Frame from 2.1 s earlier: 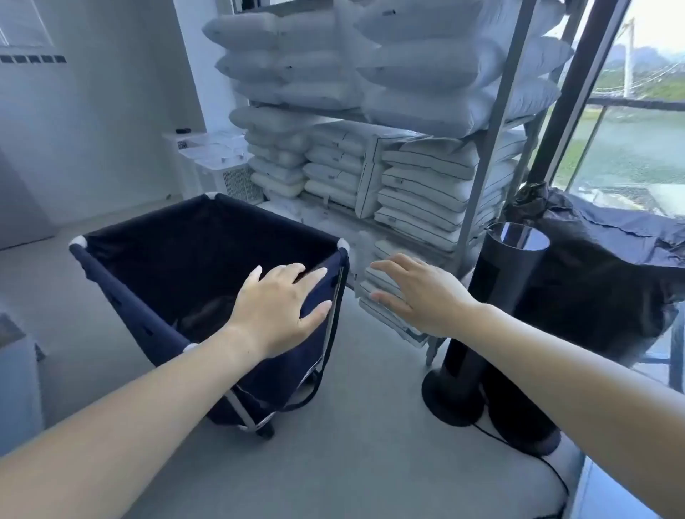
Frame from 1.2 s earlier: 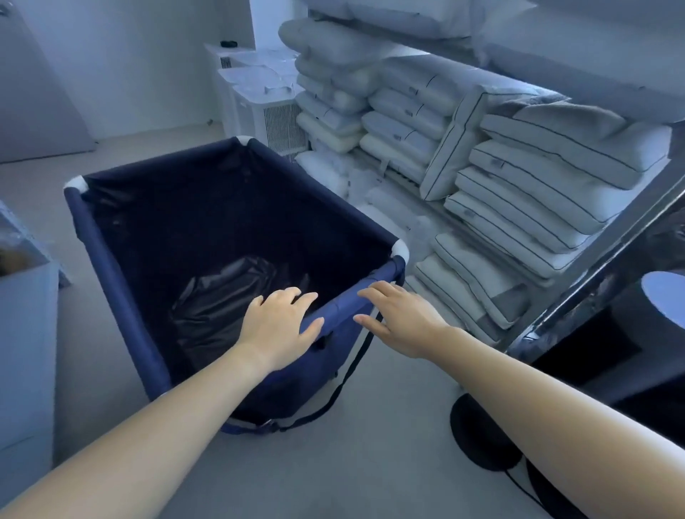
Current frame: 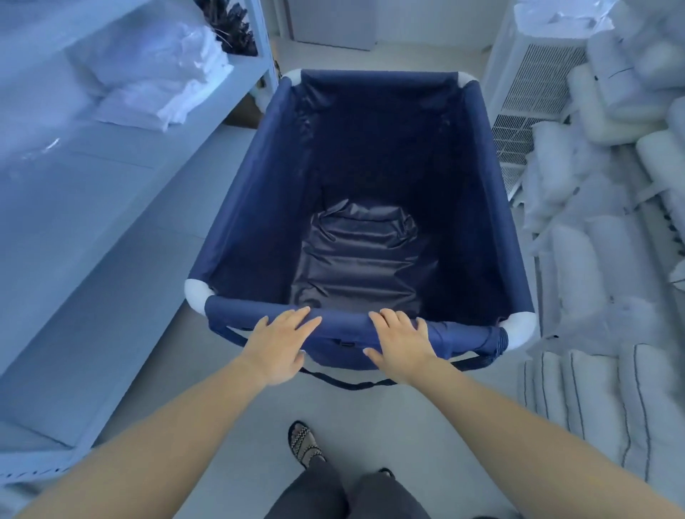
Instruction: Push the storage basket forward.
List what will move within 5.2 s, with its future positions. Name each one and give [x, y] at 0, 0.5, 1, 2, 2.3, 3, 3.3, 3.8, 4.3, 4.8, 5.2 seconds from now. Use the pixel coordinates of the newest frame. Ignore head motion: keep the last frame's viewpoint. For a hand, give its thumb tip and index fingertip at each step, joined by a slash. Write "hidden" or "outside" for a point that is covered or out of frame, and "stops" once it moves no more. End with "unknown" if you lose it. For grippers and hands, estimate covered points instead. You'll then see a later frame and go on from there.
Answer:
navy blue fabric storage basket on wheels: [366, 219] [364, 218] [365, 212] [362, 187] [362, 174] [357, 150] [358, 133] [365, 117] [372, 99] [375, 82] [378, 70]
left hand: [302, 347]/[317, 311] [299, 324]/[307, 297] [304, 311]/[311, 290] [312, 261]/[315, 245] [320, 233]/[319, 224] [325, 186]/[323, 181] [324, 158]/[323, 155] [323, 129]/[321, 127] [327, 106]/[326, 104] [336, 80]/[334, 78] [341, 65]/[340, 64]
right hand: [364, 344]/[371, 310] [371, 338]/[377, 306] [374, 315]/[380, 295] [375, 260]/[383, 250] [377, 232]/[382, 226] [376, 183]/[382, 179] [372, 157]/[379, 155] [366, 131]/[373, 130] [367, 107]/[373, 107] [374, 81]/[378, 81] [377, 66]/[381, 66]

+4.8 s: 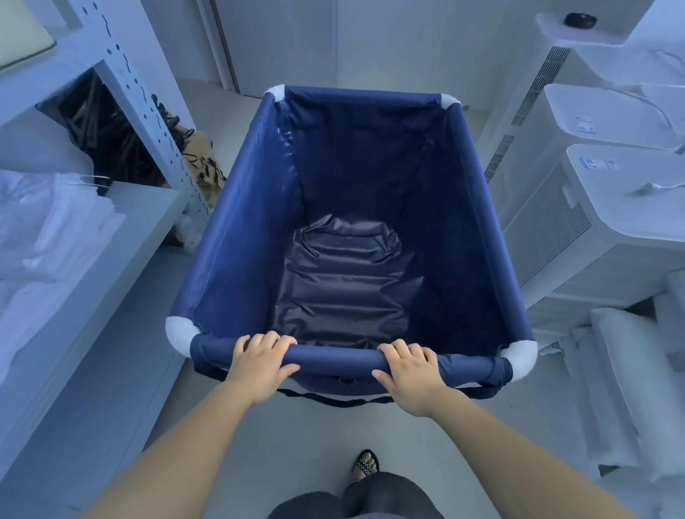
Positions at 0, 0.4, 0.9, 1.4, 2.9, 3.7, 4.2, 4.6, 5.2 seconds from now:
navy blue fabric storage basket on wheels: [356, 244] [359, 199] [357, 148] [361, 110] [351, 38] [348, 18] [344, 12] [342, 10] [329, 6]
left hand: [297, 359]/[293, 340] [305, 300]/[301, 286] [317, 225]/[314, 217] [325, 176]/[323, 174] [336, 82]/[332, 84] [331, 60]/[327, 61] [333, 54]/[328, 55] [336, 51]/[331, 52] [338, 46]/[330, 51]
right hand: [375, 367]/[379, 346] [374, 306]/[379, 291] [373, 229]/[378, 222] [373, 182]/[381, 178] [373, 79]/[376, 82] [366, 59]/[367, 60] [367, 50]/[366, 51] [369, 45]/[366, 47] [365, 38]/[361, 41]

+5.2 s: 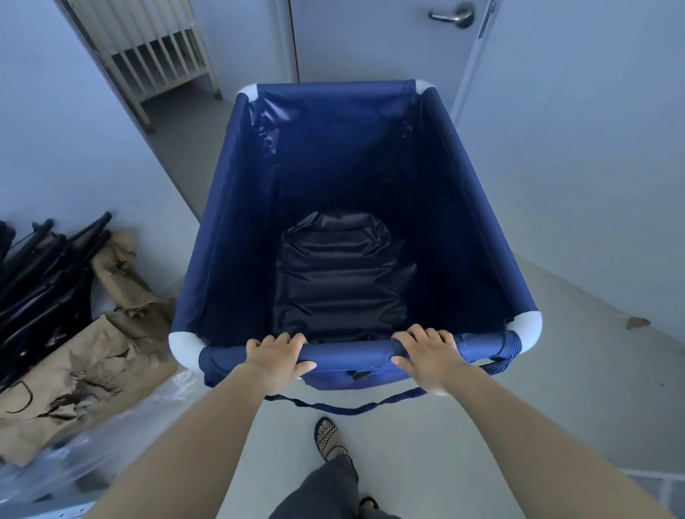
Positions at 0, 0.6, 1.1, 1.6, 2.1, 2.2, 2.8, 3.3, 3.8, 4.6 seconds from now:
navy blue fabric storage basket on wheels: [348, 235] [335, 197] [335, 185] [334, 187] [316, 187] [313, 188] [327, 183] [362, 196] [431, 219] [515, 230]
left hand: [312, 357]/[301, 343] [326, 311]/[309, 302] [334, 293]/[312, 283] [355, 294]/[331, 289] [381, 287]/[369, 269] [382, 279]/[369, 264] [391, 257]/[372, 255] [433, 265]/[413, 265] [507, 266]/[485, 268] [591, 271]/[566, 275]
right hand: [394, 352]/[394, 334] [391, 295]/[392, 282] [397, 267]/[390, 260] [412, 254]/[401, 247] [414, 244]/[404, 237] [411, 239]/[402, 233] [411, 224]/[398, 221] [447, 222]/[429, 220] [505, 225]/[484, 223] [579, 230]/[553, 227]

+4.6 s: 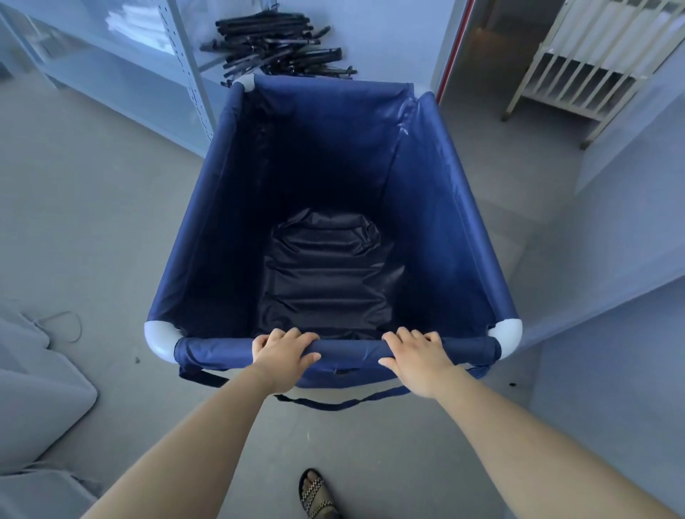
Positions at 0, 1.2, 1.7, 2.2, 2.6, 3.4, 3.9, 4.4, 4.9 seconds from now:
navy blue fabric storage basket on wheels: [332, 235] [340, 374] [321, 428] [314, 499] [338, 516] [382, 388] [395, 339] [389, 340] [378, 406]
left hand: [315, 347]/[315, 331] outside/[298, 501] outside outside outside outside/[254, 478] [315, 503]/[310, 467] [329, 511]/[321, 470] outside
right hand: [380, 355]/[387, 337] outside/[391, 511] outside outside outside outside [450, 512]/[459, 485] [446, 514]/[468, 467] outside

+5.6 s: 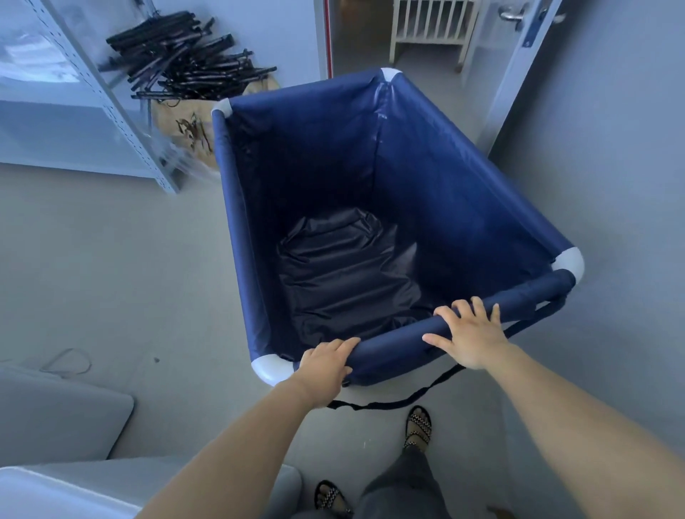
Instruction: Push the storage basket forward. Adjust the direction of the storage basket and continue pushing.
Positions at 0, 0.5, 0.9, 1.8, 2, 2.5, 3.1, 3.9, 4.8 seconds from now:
navy blue fabric storage basket on wheels: [364, 230] [359, 212] [343, 176] [298, 140] [283, 130] [278, 130] [289, 151] [307, 186] [295, 181]
left hand: [348, 362]/[357, 333] [341, 340]/[350, 311] [326, 287]/[335, 267] [312, 235]/[328, 228] [288, 235]/[307, 234] [261, 226]/[257, 235] [256, 246]/[263, 254] [251, 235]/[258, 242] [226, 190]/[245, 190]
right hand: [424, 332]/[436, 312] [415, 310]/[428, 293] [391, 263]/[404, 251] [344, 223]/[356, 217] [319, 224]/[335, 222] [287, 236]/[304, 242] [307, 283]/[327, 285] [272, 273]/[282, 286] [237, 244]/[260, 260]

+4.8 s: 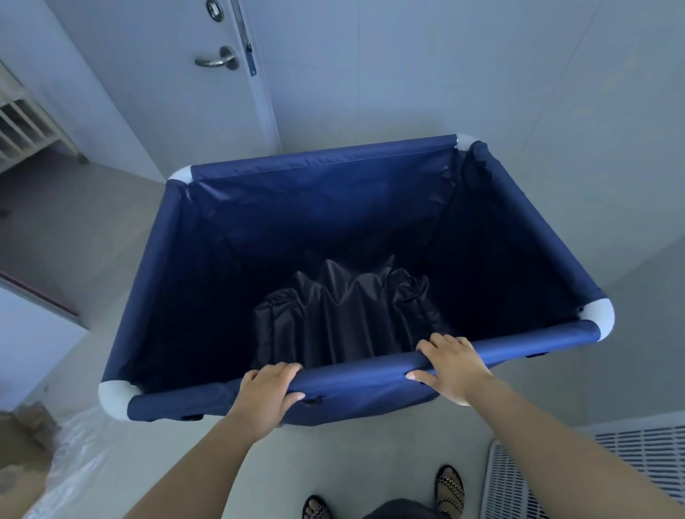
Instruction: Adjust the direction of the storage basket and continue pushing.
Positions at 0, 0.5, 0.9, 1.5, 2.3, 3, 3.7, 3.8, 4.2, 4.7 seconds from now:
navy blue fabric storage basket on wheels: [342, 280] [339, 281] [353, 268] [396, 257] [459, 243] [519, 240] [561, 240] [567, 240] [589, 239] [599, 234]
left hand: [303, 384]/[302, 362] [298, 384]/[300, 360] [305, 369]/[307, 346] [349, 352]/[349, 331] [403, 325]/[403, 306] [460, 315]/[459, 298] [497, 313]/[495, 297] [502, 313]/[500, 296] [520, 308]/[518, 292] [489, 292]/[491, 277]
right hand: [406, 370]/[420, 352] [402, 372]/[418, 354] [408, 360]/[424, 344] [451, 350]/[466, 336] [505, 336]/[517, 324] [565, 335]/[574, 326] [611, 337]/[617, 328] [617, 337]/[623, 328] [634, 336]/[641, 329] [576, 320]/[579, 302]

